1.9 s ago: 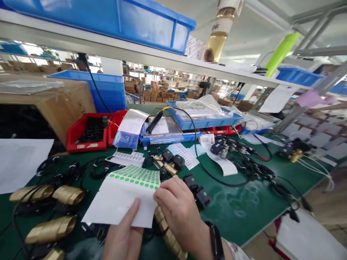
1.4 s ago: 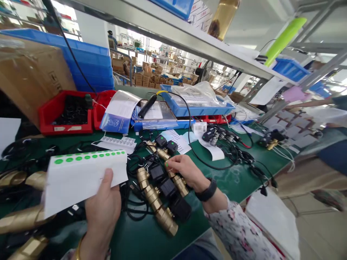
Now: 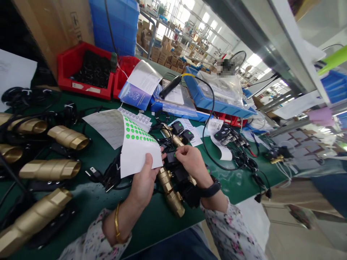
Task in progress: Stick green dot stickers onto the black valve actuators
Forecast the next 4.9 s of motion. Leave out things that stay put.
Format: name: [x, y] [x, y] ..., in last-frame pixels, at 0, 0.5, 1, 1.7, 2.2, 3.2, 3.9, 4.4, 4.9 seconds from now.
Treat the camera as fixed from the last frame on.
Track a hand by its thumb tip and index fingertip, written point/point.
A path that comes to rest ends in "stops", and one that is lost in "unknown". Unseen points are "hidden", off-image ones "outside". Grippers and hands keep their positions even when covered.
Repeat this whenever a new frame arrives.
sheet of green dot stickers: [132, 142] [131, 142] [130, 142] [130, 140] [131, 141] [159, 137] [132, 141] [131, 143] [130, 144]
left hand: [150, 152]/[152, 144] [150, 152]/[151, 145] [151, 152]/[153, 144] [151, 152]/[153, 145] [151, 152]/[153, 146] [123, 154]/[141, 135] [143, 150]/[147, 152] unknown
right hand: [179, 155]/[177, 158] [179, 155]/[177, 157] [179, 154]/[177, 157] [178, 154]/[177, 156] [179, 153]/[174, 158] [185, 121]/[186, 116] [144, 145]/[141, 151] unknown

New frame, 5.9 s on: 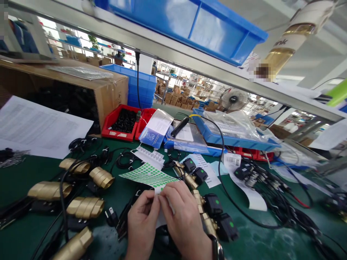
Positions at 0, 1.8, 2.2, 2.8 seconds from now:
sheet of green dot stickers: [152, 182] [155, 187] [156, 188] [159, 185]
left hand: [163, 199]/[162, 200] [146, 191]/[143, 191] [149, 191]/[144, 189] [160, 190]/[155, 188]
right hand: [165, 196]/[159, 205] [208, 227]/[204, 227] [206, 224]/[203, 226] [174, 193]/[174, 196]

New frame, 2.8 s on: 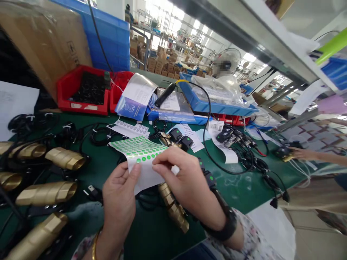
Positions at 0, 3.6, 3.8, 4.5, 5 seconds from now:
sheet of green dot stickers: [141, 157] [92, 111] stops
brass valve with black actuator: [205, 182] [205, 182] [205, 182] [211, 195] [214, 175]
brass valve with black actuator: [182, 217] [182, 217] [183, 211] [144, 219] [143, 208]
right hand: [157, 165]/[156, 168] [229, 194]/[230, 181] [226, 200]/[225, 173] [222, 203]/[218, 186] [224, 186]/[222, 179]

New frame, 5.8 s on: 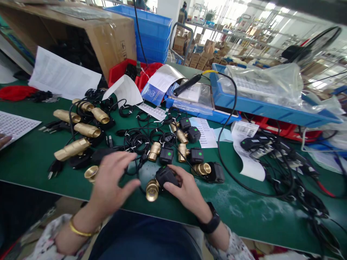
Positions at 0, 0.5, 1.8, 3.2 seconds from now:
brass valve with black actuator: [162, 182] [135, 180] [138, 173] [141, 170]
brass valve with black actuator: [161, 154] [162, 154] [166, 168] [169, 162]
left hand: [141, 177]/[137, 153] [143, 183]/[127, 164] [143, 176]/[136, 154] [141, 172]/[137, 168]
right hand: [164, 183]/[167, 167] [165, 165]/[175, 146] [172, 169]/[175, 153] [202, 177]/[214, 162]

